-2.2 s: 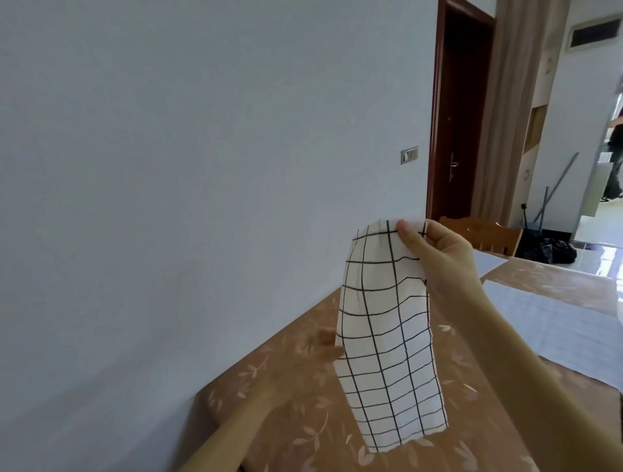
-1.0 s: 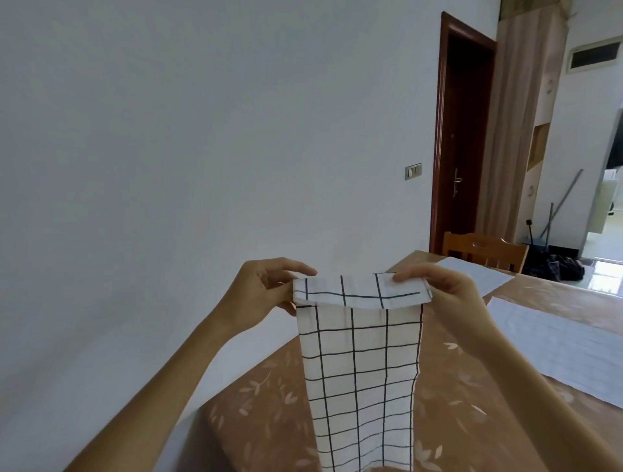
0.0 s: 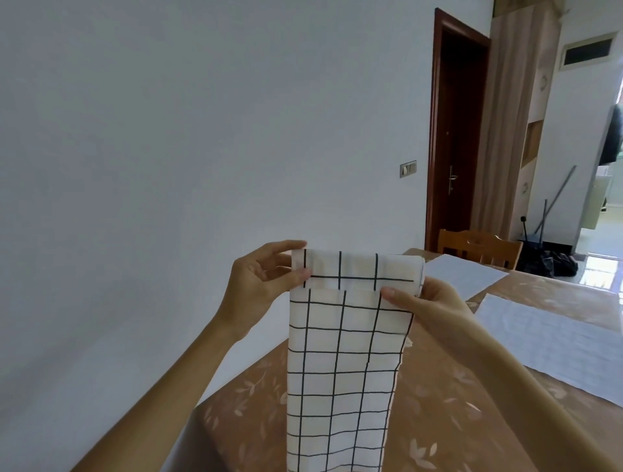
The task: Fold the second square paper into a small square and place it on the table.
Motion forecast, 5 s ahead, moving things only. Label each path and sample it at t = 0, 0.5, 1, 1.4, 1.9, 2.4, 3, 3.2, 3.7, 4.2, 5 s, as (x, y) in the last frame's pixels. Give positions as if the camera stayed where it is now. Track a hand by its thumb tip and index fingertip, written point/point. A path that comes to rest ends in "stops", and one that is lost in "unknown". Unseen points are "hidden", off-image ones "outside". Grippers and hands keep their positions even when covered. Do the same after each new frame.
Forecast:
white grid-patterned cloth: (347, 358) (359, 347) (347, 375) (346, 374) (361, 335) (379, 357) (367, 339) (368, 343) (355, 348) (360, 336) (359, 346)
left hand: (307, 273)/(304, 244) (307, 292)/(309, 278) (295, 285)/(308, 280) (301, 285)/(308, 280) (310, 277)/(309, 246) (320, 308)/(328, 295) (307, 276)/(313, 266) (300, 274)/(310, 272) (300, 275)/(304, 263) (306, 285)/(310, 268) (300, 292)/(305, 278)
right hand: (385, 295)/(380, 280) (392, 283)/(391, 271) (403, 293)/(392, 282) (424, 289)/(397, 292) (397, 289)/(393, 278) (406, 283)/(397, 271) (412, 278)/(397, 268) (418, 272)/(407, 268) (433, 262)/(402, 250) (397, 285)/(390, 270) (401, 284)/(388, 273)

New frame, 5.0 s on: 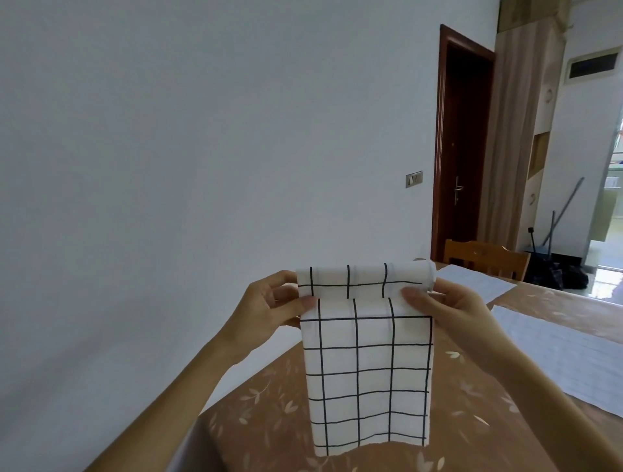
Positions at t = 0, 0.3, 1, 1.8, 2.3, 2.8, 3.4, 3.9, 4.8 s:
white grid-patterned cloth: (368, 352) (375, 358) (365, 348) (377, 354) (368, 342) (367, 344) (375, 346) (379, 336) (383, 333)
left hand: (310, 298)/(315, 285) (291, 286)/(317, 284) (320, 301)/(323, 289) (312, 297)/(329, 288) (316, 299)/(318, 277) (315, 296)/(313, 291) (300, 296)/(322, 296) (319, 304)/(323, 289) (331, 314)/(336, 302)
right hand: (409, 293)/(396, 281) (421, 300)/(406, 297) (402, 304)/(395, 293) (419, 296)/(407, 287) (433, 280)/(411, 273) (408, 299)/(399, 289) (414, 305)/(404, 296) (429, 287)/(406, 282) (410, 301)/(407, 297)

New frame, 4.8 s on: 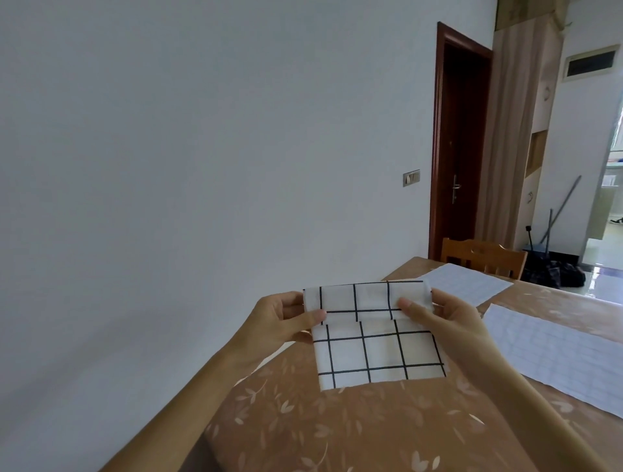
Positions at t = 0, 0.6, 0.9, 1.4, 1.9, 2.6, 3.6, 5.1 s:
white grid-patterned cloth: (375, 334) (370, 326) (376, 325) (370, 324) (361, 349) (350, 316) (362, 316) (375, 332)
left hand: (323, 315)/(327, 303) (321, 306)/(319, 309) (309, 305)/(324, 302) (324, 321)/(326, 300) (369, 343)/(366, 315) (344, 302)/(347, 300) (307, 284)/(322, 302) (370, 307)/(365, 312)
right hand: (401, 301)/(399, 297) (407, 305)/(400, 296) (418, 310)/(403, 301) (404, 300)/(406, 270) (372, 316)/(366, 304) (356, 339)/(366, 317) (421, 306)/(413, 329) (371, 319)/(363, 314)

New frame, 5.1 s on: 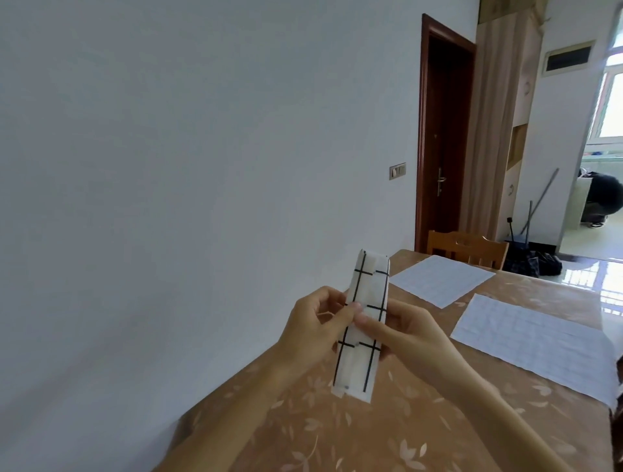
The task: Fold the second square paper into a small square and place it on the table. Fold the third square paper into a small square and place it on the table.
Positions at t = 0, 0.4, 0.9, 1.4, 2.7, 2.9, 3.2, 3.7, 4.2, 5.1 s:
white grid-patterned cloth: (362, 326) (355, 324) (352, 346) (350, 343) (288, 405) (283, 433) (286, 466) (281, 471) (285, 471) (293, 469)
left hand: (358, 301)/(353, 306) (342, 315)/(344, 305) (328, 316)/(346, 323) (346, 337)/(333, 340) (285, 386)/(283, 392) (279, 416)/(275, 419) (276, 452)/(267, 464) (277, 453)/(274, 455) (271, 471)/(284, 447) outside
right hand: (358, 314)/(350, 309) (362, 318)/(347, 298) (376, 322)/(362, 335) (354, 320)/(347, 293) (288, 388)/(295, 411) (282, 437)/(288, 437) outside/(296, 460) outside/(293, 470) outside outside

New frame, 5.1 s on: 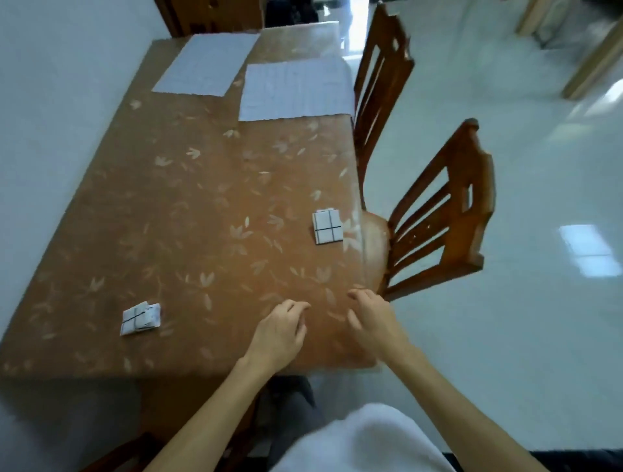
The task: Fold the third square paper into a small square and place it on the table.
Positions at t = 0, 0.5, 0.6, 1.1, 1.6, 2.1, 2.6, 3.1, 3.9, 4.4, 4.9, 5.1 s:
white grid-patterned cloth: (295, 90) (295, 90) (295, 90) (295, 90) (295, 90) (295, 90) (295, 90) (295, 90) (296, 111) (292, 96) outside outside
left hand: (303, 318)/(311, 301) (483, 290)/(486, 270) (499, 272)/(501, 253) (557, 159)/(554, 146) (534, 81)/(527, 74) (497, 33)/(487, 28) outside (321, 28)/(312, 30) (251, 105)/(247, 116) (238, 77)/(247, 79) outside outside
right hand: (350, 310)/(346, 292) (517, 286)/(517, 264) (532, 267)/(530, 246) (581, 154)/(577, 142) (578, 69)/(569, 62) (522, 19)/(509, 15) outside (327, 6)/(316, 9) (255, 70)/(246, 66) (252, 53)/(253, 52) outside outside

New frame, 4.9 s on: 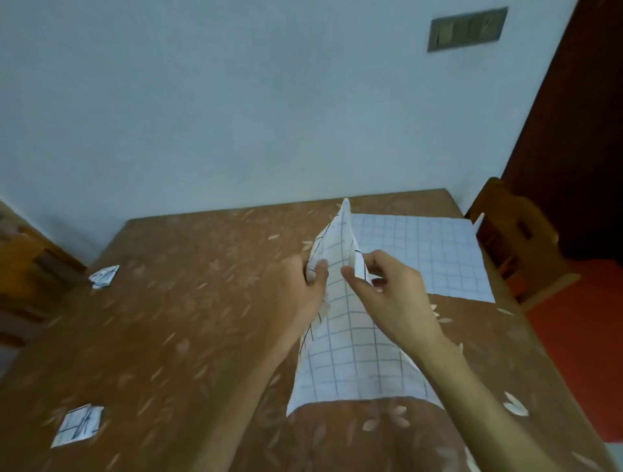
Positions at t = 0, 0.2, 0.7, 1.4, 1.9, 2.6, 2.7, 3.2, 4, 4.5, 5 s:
white grid-patterned cloth: (349, 326) (343, 329) (308, 427) (314, 357) (332, 385) (322, 436) (317, 440) (231, 423) (295, 348) (343, 329) (293, 401)
left hand: (324, 258)/(315, 285) (324, 237)/(311, 283) (164, 256)/(306, 259) (224, 245)/(229, 225) (195, 254)/(194, 246) (158, 299)/(159, 265) (149, 295)/(143, 265) (109, 258)/(82, 216) (184, 323)/(200, 331) (294, 430)/(272, 378) (225, 379)/(243, 374)
right hand: (346, 270)/(351, 275) (327, 256)/(326, 267) (291, 303)/(277, 273) (392, 218)/(366, 193) (403, 235)/(392, 244) (378, 227)/(342, 198) (359, 234)/(334, 168) (286, 238)/(255, 182) (398, 15)/(462, 107) (449, 41)/(520, 67) outside/(443, 87)

